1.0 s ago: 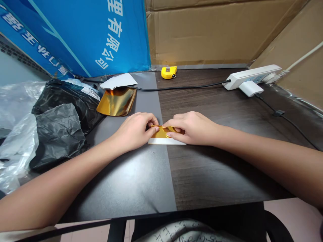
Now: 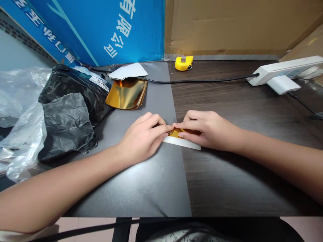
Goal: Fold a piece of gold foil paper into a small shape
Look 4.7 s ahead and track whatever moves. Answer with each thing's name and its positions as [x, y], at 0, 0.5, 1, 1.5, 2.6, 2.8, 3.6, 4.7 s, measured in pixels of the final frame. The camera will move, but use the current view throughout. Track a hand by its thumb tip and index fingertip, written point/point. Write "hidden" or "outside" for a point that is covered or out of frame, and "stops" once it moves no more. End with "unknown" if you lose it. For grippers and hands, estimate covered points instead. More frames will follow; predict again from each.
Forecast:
left hand: [165, 133]/[172, 128] [164, 133]/[168, 130] [161, 134]/[168, 133] [164, 136]/[164, 132] [160, 133]/[161, 135] [160, 134]/[161, 135] [158, 145]/[155, 143] [165, 149]/[167, 139]
right hand: [180, 134]/[173, 128] [180, 134]/[175, 129] [181, 134]/[172, 130] [180, 134]/[171, 129] [179, 135]/[176, 133] [180, 136]/[172, 132] [182, 136]/[171, 134] [182, 135]/[177, 129]

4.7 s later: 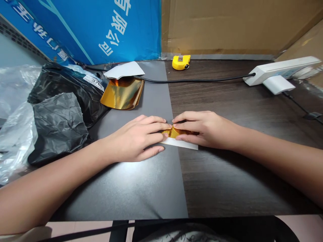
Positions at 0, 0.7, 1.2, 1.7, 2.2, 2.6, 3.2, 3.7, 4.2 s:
folded gold foil piece with white edge: [178, 136] [178, 137] [178, 136] [168, 153] [169, 145] [170, 142] [169, 137] stops
left hand: [161, 150]/[164, 139] [156, 143]/[165, 139] [154, 142]/[164, 139] [156, 137]/[167, 131] [160, 184]/[169, 168] [159, 164]/[167, 159] [162, 143]/[170, 135] [165, 150]/[158, 144] [164, 142]/[156, 144]
right hand: [179, 136]/[174, 130] [178, 138]/[170, 128] [179, 137]/[170, 131] [179, 151]/[169, 144] [182, 148]/[176, 148] [181, 146]/[179, 143] [174, 149]/[170, 148] [173, 146]/[176, 148] [172, 142]/[178, 147]

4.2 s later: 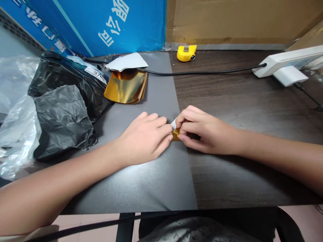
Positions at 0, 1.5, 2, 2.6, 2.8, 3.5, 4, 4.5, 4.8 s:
folded gold foil piece with white edge: [176, 130] [176, 130] [176, 131] [180, 130] [181, 130] [180, 129] [171, 162] [174, 147] [178, 135]
left hand: [172, 136]/[162, 138] [171, 138]/[159, 140] [169, 143]/[162, 137] [171, 155]/[170, 142] [170, 154]/[169, 142] [169, 152]/[172, 139] [185, 219]/[173, 198] [184, 179]/[177, 174] [182, 158]/[180, 155]
right hand: [180, 136]/[187, 140] [179, 139]/[181, 140] [179, 138]/[181, 140] [193, 151]/[186, 147] [195, 153]/[191, 149] [186, 138]/[186, 136] [193, 188]/[194, 181] [188, 172]/[187, 163] [186, 153]/[182, 150]

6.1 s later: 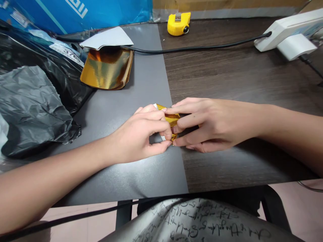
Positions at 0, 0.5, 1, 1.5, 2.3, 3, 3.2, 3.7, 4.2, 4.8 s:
left hand: [170, 141]/[167, 142] [168, 140]/[167, 141] [167, 143]/[166, 145] [166, 142]/[165, 145] [167, 142]/[166, 142] [168, 141]/[165, 141] [168, 142]/[165, 141] [166, 139]/[166, 135] [162, 135]/[165, 136] [159, 146]/[165, 148]
right hand: [187, 147]/[179, 147] [188, 148]/[177, 148] [187, 147]/[177, 147] [187, 147]/[176, 148] [188, 149]/[174, 149] [187, 152]/[178, 149] [187, 152]/[177, 150] [186, 150]/[175, 148] stops

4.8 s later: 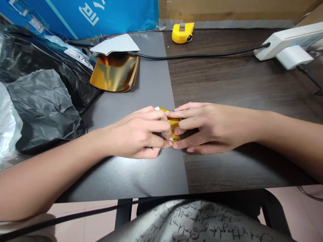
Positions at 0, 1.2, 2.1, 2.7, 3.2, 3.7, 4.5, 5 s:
folded gold foil piece with white edge: [170, 124] [170, 124] [167, 122] [168, 124] [172, 154] [174, 164] [167, 136] [167, 136]
left hand: [161, 146]/[167, 149] [157, 124]/[172, 121] [166, 129]/[168, 115] [165, 127]/[166, 116] [171, 159]/[171, 144] [171, 165]/[172, 150] [166, 146]/[167, 131] [168, 148]/[167, 130]
right hand: [188, 152]/[175, 149] [192, 122]/[184, 116] [183, 115]/[172, 106] [184, 114]/[175, 108] [179, 201]/[185, 173] [179, 183]/[192, 185] [177, 156]/[176, 155] [176, 151]/[178, 154]

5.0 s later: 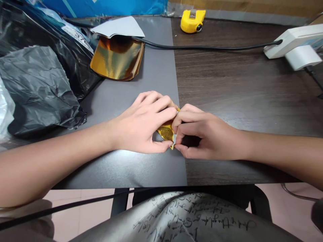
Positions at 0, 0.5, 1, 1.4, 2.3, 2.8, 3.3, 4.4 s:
folded gold foil piece with white edge: [170, 129] [170, 129] [170, 129] [170, 129] [170, 129] [170, 130] [171, 128] [177, 138]
left hand: [169, 141]/[169, 123] [170, 142]/[168, 123] [169, 141]/[168, 123] [169, 141]/[168, 122] [169, 140]/[169, 122] [171, 141]/[169, 122] [170, 144]/[170, 124] [155, 149]/[159, 145]
right hand: [178, 144]/[180, 147] [177, 143]/[177, 144] [176, 145]/[180, 147] [178, 147]/[181, 148] [179, 148]/[183, 147] [179, 148]/[186, 147] [193, 140]/[190, 136] [201, 166]/[195, 144]

